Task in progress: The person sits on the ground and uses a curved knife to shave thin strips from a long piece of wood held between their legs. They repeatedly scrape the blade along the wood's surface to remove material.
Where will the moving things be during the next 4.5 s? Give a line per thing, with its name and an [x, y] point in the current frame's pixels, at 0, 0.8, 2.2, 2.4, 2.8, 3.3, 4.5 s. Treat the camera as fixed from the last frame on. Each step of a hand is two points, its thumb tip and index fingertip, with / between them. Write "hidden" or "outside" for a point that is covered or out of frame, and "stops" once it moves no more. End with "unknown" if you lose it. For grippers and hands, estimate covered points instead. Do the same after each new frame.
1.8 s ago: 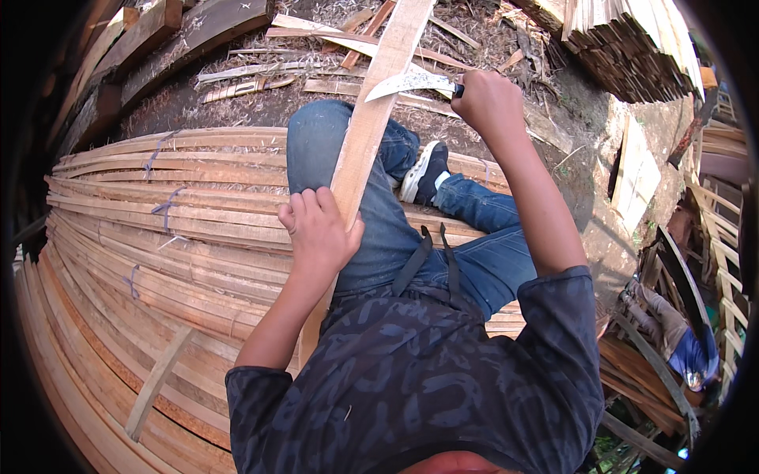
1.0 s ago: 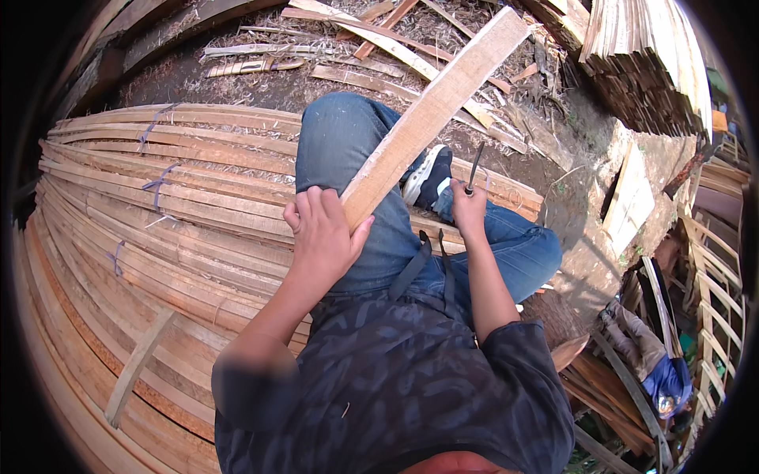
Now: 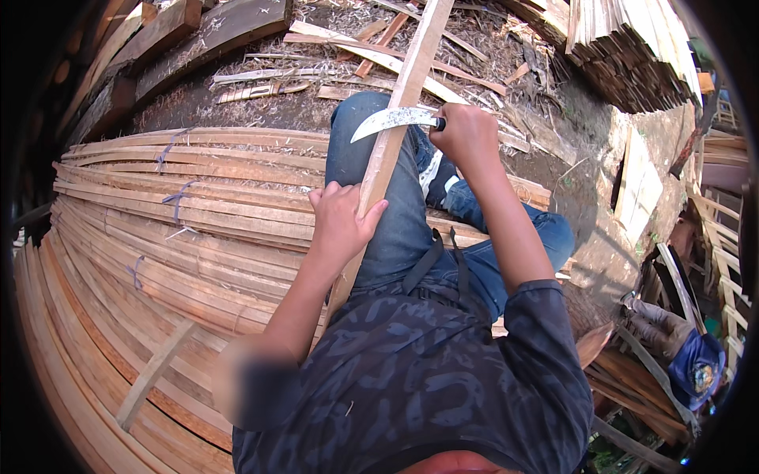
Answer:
long wooden slat: [383, 160] [392, 156] [396, 144] [401, 145] [394, 144] [388, 142] [400, 131]
curved knife: [415, 116] [479, 107] [451, 71] [538, 61] [454, 153] [455, 44] [465, 29]
right hand: [435, 129]/[444, 122] [483, 117]/[490, 123] [480, 82]/[490, 82] [519, 86]/[526, 90] [446, 156]/[449, 167] [467, 65]/[476, 65] [477, 52]/[483, 53]

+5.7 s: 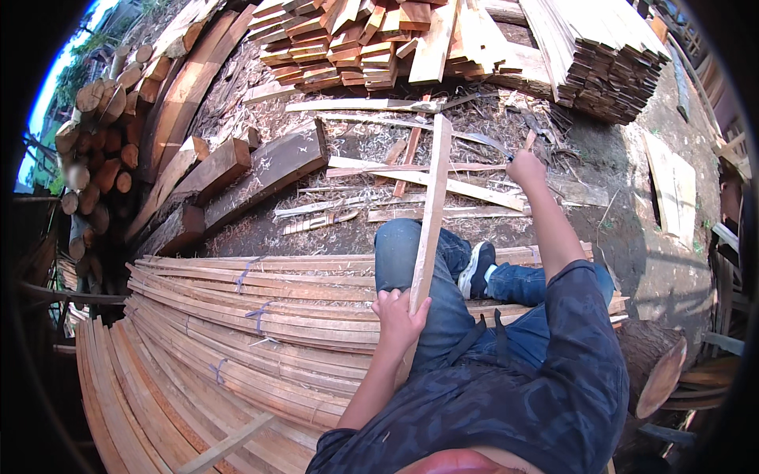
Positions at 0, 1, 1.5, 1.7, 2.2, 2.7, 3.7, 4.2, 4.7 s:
long wooden slat: [428, 243] [452, 268] [462, 262] [455, 267] [442, 268] [441, 268] [434, 261] [431, 260] [436, 265]
curved knife: [498, 147] [488, 226] [546, 155] [496, 209] [479, 187] [536, 153] [557, 105] [476, 118] [532, 267]
left hand: [429, 302]/[416, 296] [441, 316]/[430, 308] [448, 313]/[437, 306] [443, 313]/[432, 308] [434, 312]/[423, 308] [433, 314]/[421, 308] [435, 315]/[416, 305] [433, 313]/[415, 303] [438, 308]/[424, 303]
right hand: [509, 168]/[516, 167] [497, 250]/[496, 241] [559, 180]/[559, 176] [520, 228]/[521, 220] [500, 196]/[503, 187] [546, 173]/[551, 175] [558, 123]/[564, 131] [489, 141]/[497, 142] [532, 269]/[530, 282]

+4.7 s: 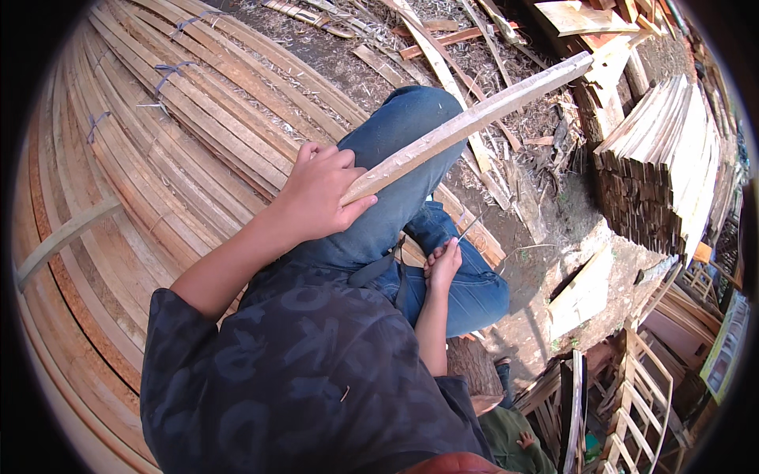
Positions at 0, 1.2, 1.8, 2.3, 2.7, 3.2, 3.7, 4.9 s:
long wooden slat: [409, 156] [456, 195] [429, 195] [443, 199] [437, 199] [435, 196] [443, 186] [440, 174]
curved knife: [465, 232] [477, 232] [480, 230] [473, 221] [490, 214] [608, 285] [494, 205] [535, 227]
left hand: [371, 201]/[359, 182] [400, 228]/[406, 196] [358, 230]/[363, 203] [371, 230]/[383, 202] [366, 228]/[378, 204] [364, 233]/[376, 200] [360, 230]/[371, 200] [359, 219]/[381, 186]
right hand: [464, 234]/[452, 241] [465, 234]/[457, 242] [467, 238]/[458, 244] [466, 251]/[473, 249] [492, 237]/[506, 237] [590, 291]/[575, 295] [489, 229]/[500, 231] [507, 240]/[503, 233]

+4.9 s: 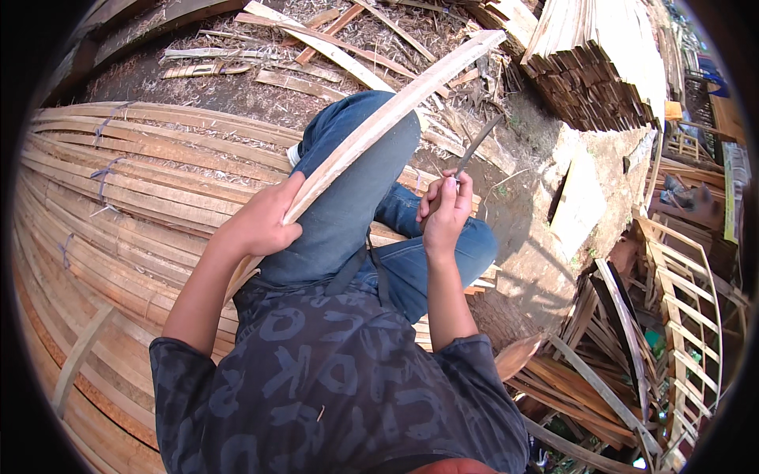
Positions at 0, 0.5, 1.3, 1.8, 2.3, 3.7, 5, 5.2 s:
long wooden slat: [350, 148] [296, 130] [304, 142] [314, 148] [324, 150] [320, 160] [327, 156] [329, 154]
curved knife: [470, 152] [443, 207] [356, 127] [524, 99] [378, 176] [362, 160] [411, 134] [412, 146]
left hand: [294, 224]/[302, 185] [258, 215]/[267, 185] [249, 238]/[250, 208] [252, 242]/[253, 209] [268, 234]/[259, 210] [270, 229]/[260, 207] [278, 224]/[269, 198] [277, 223]/[269, 199]
right hand: [447, 178]/[441, 174] [431, 232]/[426, 222] [379, 164]/[386, 142] [503, 133]/[502, 123] [380, 206]/[383, 190] [384, 191]/[389, 170] [423, 173]/[430, 155] [416, 178]/[416, 174]

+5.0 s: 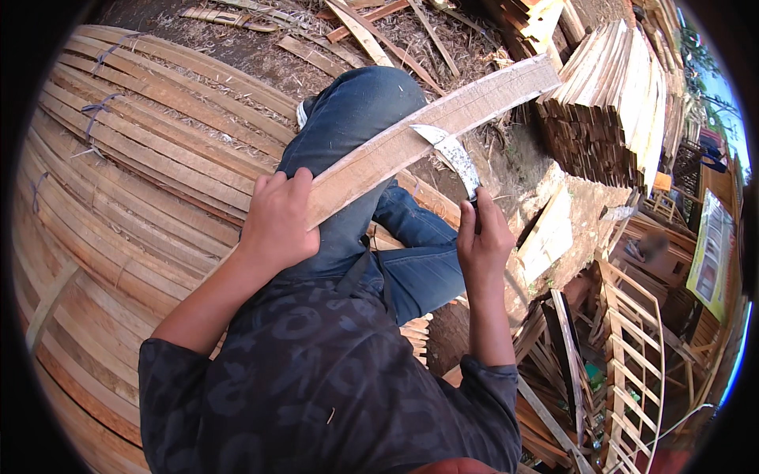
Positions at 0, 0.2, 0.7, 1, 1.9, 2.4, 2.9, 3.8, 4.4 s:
curved knife: [463, 164] [457, 173] [419, 167] [463, 152] [427, 175] [461, 159] [418, 182] [460, 166] [586, 199]
right hand: [464, 202]/[475, 188] [454, 204]/[452, 199] [426, 203]/[440, 195] [467, 180]/[480, 173] [433, 214]/[435, 213] [454, 197]/[461, 199] [413, 225]/[426, 225] [440, 207]/[452, 213] [548, 196]/[552, 205]

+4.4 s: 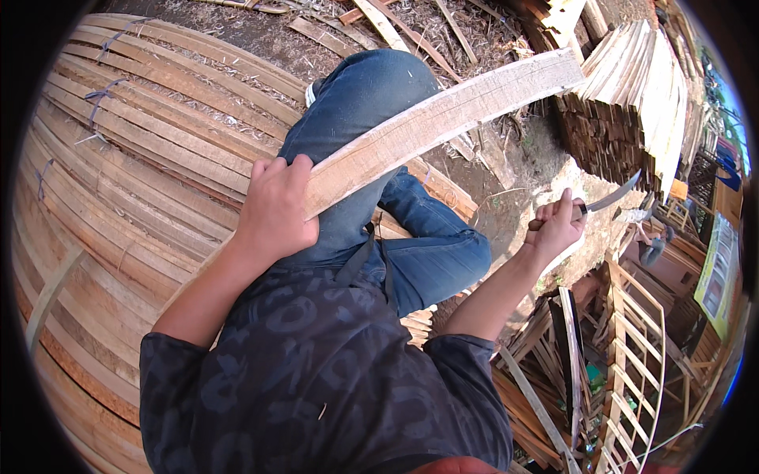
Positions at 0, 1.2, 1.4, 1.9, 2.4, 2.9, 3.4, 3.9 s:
curved knife: [602, 203] [498, 141] [489, 147] [540, 139] [555, 129] [478, 142] [548, 120] [636, 163]
right hand: [562, 196]/[566, 205] [497, 168]/[510, 162] [480, 182]/[496, 175] [532, 173]/[540, 177] [540, 165]/[551, 174] [484, 177]/[500, 181] [536, 157]/[551, 167] [620, 177]/[617, 191]

